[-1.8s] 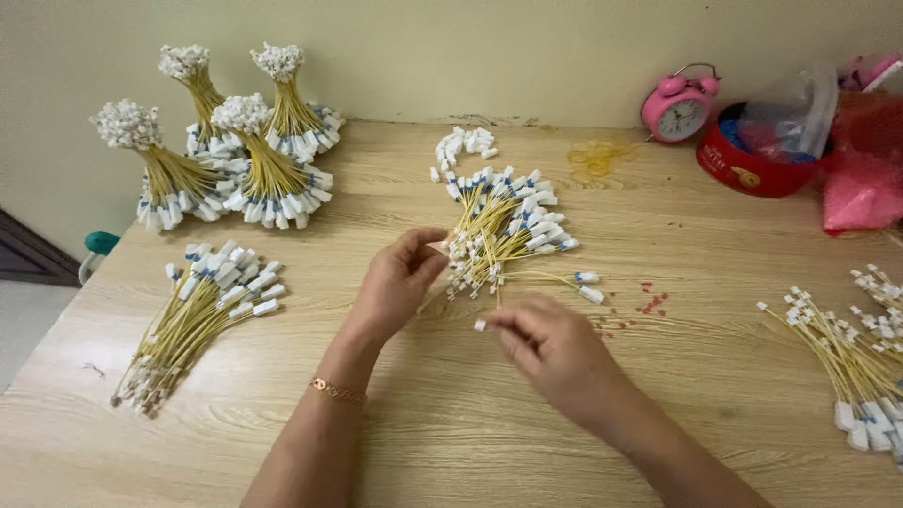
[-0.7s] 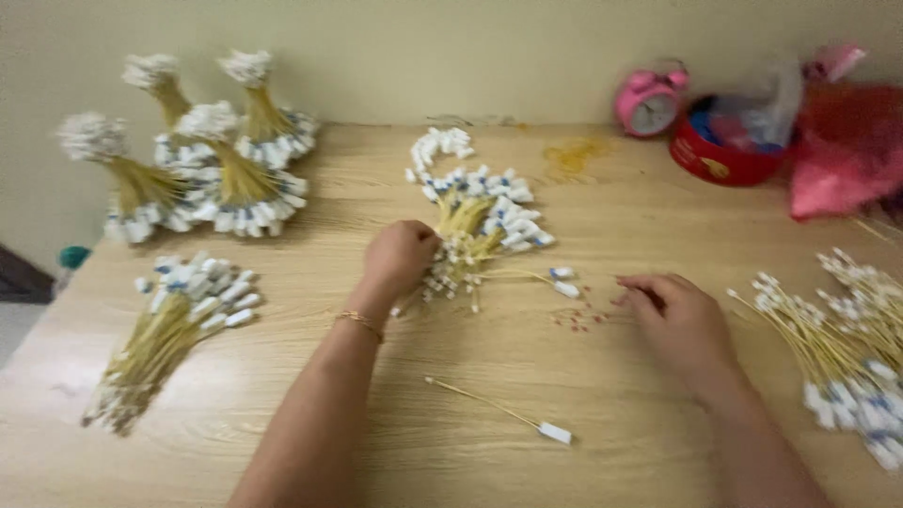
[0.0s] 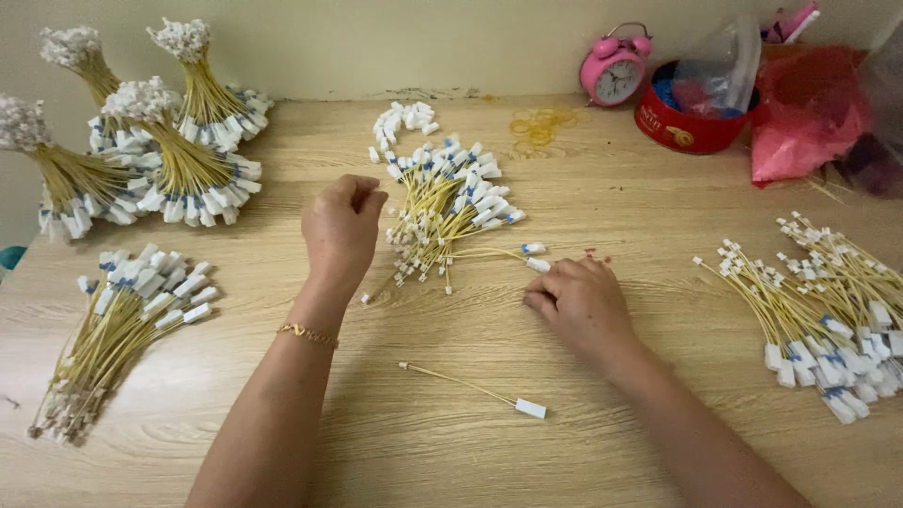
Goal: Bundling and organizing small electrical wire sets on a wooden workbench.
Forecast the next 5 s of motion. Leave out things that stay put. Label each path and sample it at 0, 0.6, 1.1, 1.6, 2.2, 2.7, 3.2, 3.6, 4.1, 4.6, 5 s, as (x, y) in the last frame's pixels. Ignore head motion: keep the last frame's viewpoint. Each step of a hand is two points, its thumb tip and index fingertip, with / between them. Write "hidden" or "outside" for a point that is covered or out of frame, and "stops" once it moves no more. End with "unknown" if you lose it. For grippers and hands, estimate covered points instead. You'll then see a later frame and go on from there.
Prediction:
yellow wire with white connectors: hidden (444, 258) (429, 246) (428, 248) (428, 254) (427, 256) (429, 257) (437, 317) (447, 390) stops
yellow wire with white connectors: hidden hidden hidden hidden hidden hidden hidden hidden hidden (418, 189) (421, 231)
left hand: (381, 194)/(373, 187) (398, 257)/(398, 247) (406, 259)/(406, 247) (395, 250)/(403, 238) (412, 261)/(409, 249) (411, 261)/(410, 241) (417, 264)/(418, 238) (366, 222)/(364, 212) (386, 209)/(385, 211) (395, 233)/(387, 224) (413, 250)/(419, 242)
right hand: (527, 302)/(535, 294) (461, 273)/(460, 269) (439, 247)/(430, 246) (431, 253)/(426, 243) (426, 261)/(420, 250) (424, 264)/(421, 256) (431, 266)/(427, 260) (434, 335)/(424, 328) (572, 279)/(570, 268) (536, 298)/(545, 298) (537, 291)/(548, 291)

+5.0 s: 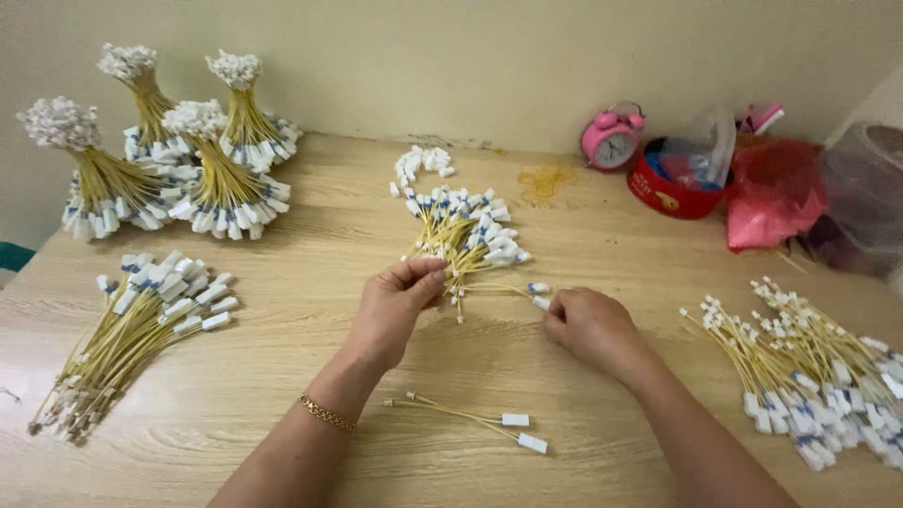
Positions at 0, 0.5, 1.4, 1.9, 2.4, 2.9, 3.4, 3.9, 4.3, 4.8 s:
yellow wire with white connectors: (443, 258) (461, 278) (459, 280) (459, 281) (460, 282) (473, 394) (489, 403) stops
yellow wire with white connectors: hidden hidden hidden hidden hidden hidden hidden hidden (406, 229) (448, 245)
left hand: (440, 274)/(445, 268) (444, 280)/(449, 275) (449, 280)/(447, 261) (449, 283)/(450, 261) (452, 285)/(454, 260) (390, 241)/(386, 229) (411, 248)/(401, 247) (399, 243)/(391, 242) (373, 233)/(374, 224) (431, 251)/(435, 241)
right hand: (548, 322)/(556, 324) (489, 276)/(482, 270) (464, 287)/(463, 277) (462, 289)/(463, 279) (467, 283)/(460, 282) (473, 351)/(459, 341) (579, 324)/(576, 322) (549, 322)/(557, 324) (518, 282)/(517, 277) (465, 262)/(458, 254)

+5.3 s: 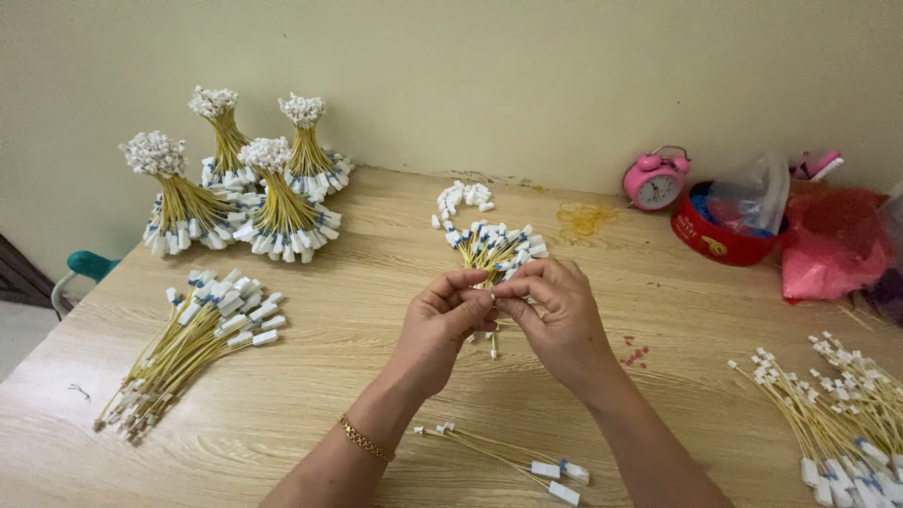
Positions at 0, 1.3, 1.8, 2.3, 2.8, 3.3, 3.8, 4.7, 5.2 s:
yellow wire with white connectors: (494, 298) (541, 361) (515, 424) stops
yellow wire with white connectors: hidden hidden hidden hidden (477, 288) (487, 307) (487, 311) (496, 313) (501, 382)
left hand: (484, 296)/(484, 276) (496, 337)/(503, 322) (437, 340)/(435, 326) (424, 294)/(420, 291) (460, 289)/(466, 277) (468, 296)/(473, 300) (472, 300)/(486, 311) (483, 307)/(495, 321) (442, 292)/(442, 288)
right hand: (497, 303)/(498, 294) (577, 335)/(571, 332) (593, 378)/(601, 378) (591, 352)/(595, 356) (526, 308)/(514, 302) (507, 312)/(501, 307) (493, 317)/(491, 306) (506, 319)/(499, 313) (495, 372)/(485, 361)

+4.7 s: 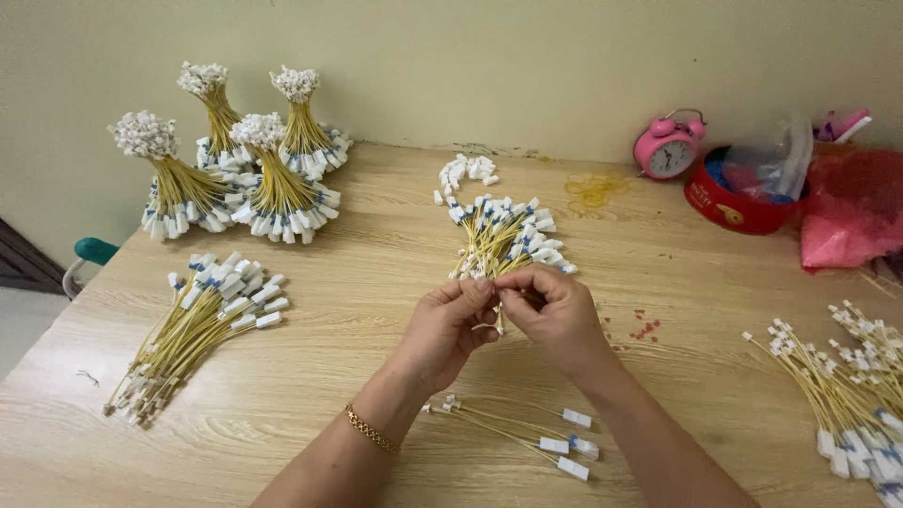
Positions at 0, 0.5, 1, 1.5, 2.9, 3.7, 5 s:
yellow wire with white connectors: (495, 288) (503, 357) (511, 387) stops
yellow wire with white connectors: hidden hidden hidden hidden (507, 298) (506, 300) (495, 357)
left hand: (482, 282)/(494, 296) (439, 267)/(440, 264) (465, 295)/(448, 273) (444, 258)/(440, 245) (482, 289)/(493, 285) (493, 299)/(497, 282) (448, 310)/(448, 306)
right hand: (505, 293)/(497, 287) (494, 348)/(485, 337) (642, 327)/(639, 317) (594, 332)/(600, 332) (518, 300)/(517, 290) (508, 307)/(507, 294) (624, 314)/(624, 312)

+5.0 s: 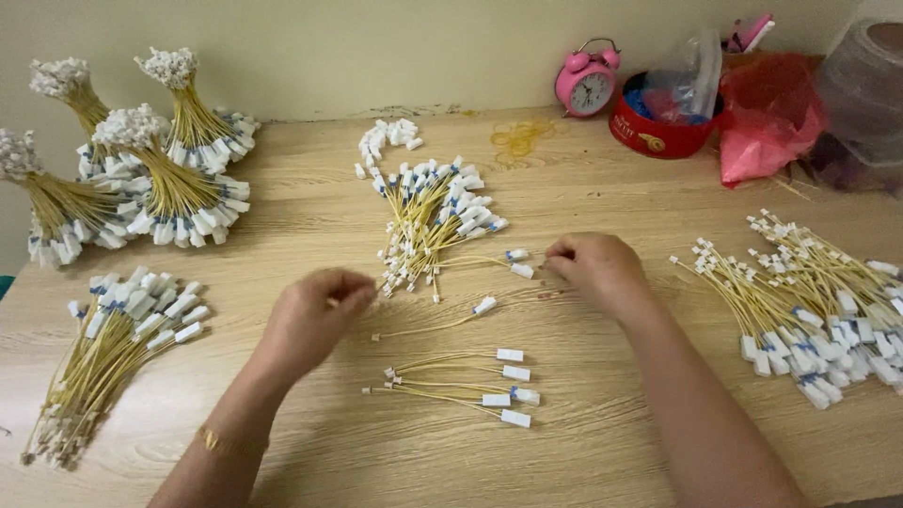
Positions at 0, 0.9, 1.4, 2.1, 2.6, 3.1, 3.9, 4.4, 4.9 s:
yellow wire with white connectors: hidden (389, 217) (443, 281) (413, 279) (415, 282) (415, 285) (409, 328) (433, 344) (433, 344)
left hand: (370, 299)/(372, 295) (367, 223)/(364, 215) (386, 265)/(398, 266) (392, 277)/(393, 258) (402, 285)/(398, 261) (401, 287)/(400, 260) (398, 334)/(401, 295) (390, 266)/(376, 260) (405, 255)/(388, 260)
right hand: (551, 264)/(552, 262) (521, 246)/(510, 243) (457, 259)/(444, 263) (420, 280)/(413, 274) (415, 288)/(415, 279) (413, 294)/(416, 286) (413, 333)/(407, 331) (547, 275)/(548, 268) (531, 287)/(538, 288)

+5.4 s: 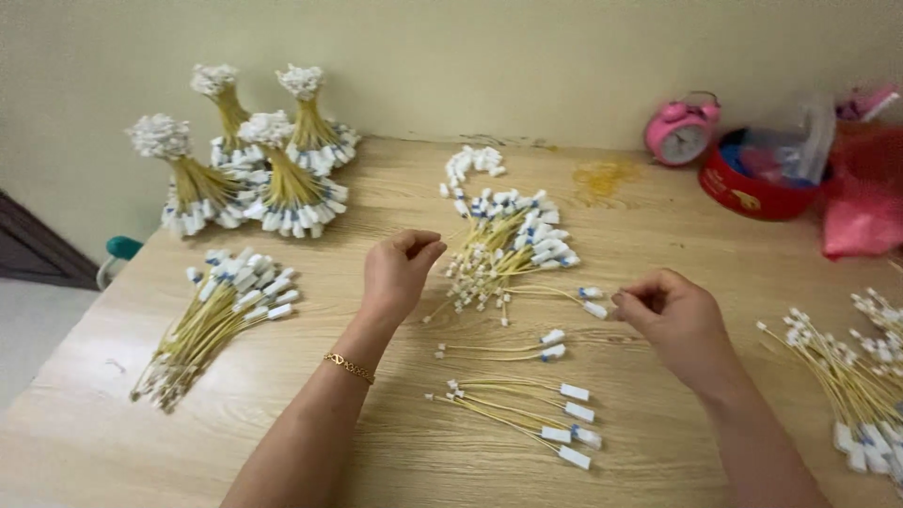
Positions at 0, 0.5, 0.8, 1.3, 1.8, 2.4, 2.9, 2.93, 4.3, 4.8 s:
yellow wire with white connectors: (466, 243) (488, 260) (491, 275) (491, 288) (497, 286) (497, 292) (495, 290) (495, 290) (500, 355) (500, 355)
left hand: (441, 246)/(436, 242) (460, 269)/(463, 263) (470, 278)/(474, 276) (470, 277)/(478, 274) (485, 286)/(486, 269) (489, 292)/(491, 271) (484, 290)/(485, 258) (486, 290)/(487, 260) (438, 266)/(427, 253) (431, 239)/(432, 234)
right hand: (620, 303)/(624, 301) (534, 281)/(523, 276) (514, 276)/(506, 267) (509, 289)/(501, 283) (504, 290)/(504, 284) (504, 296)/(505, 292) (507, 293)/(501, 291) (506, 292)/(501, 290) (607, 314)/(610, 317) (561, 284)/(553, 277)

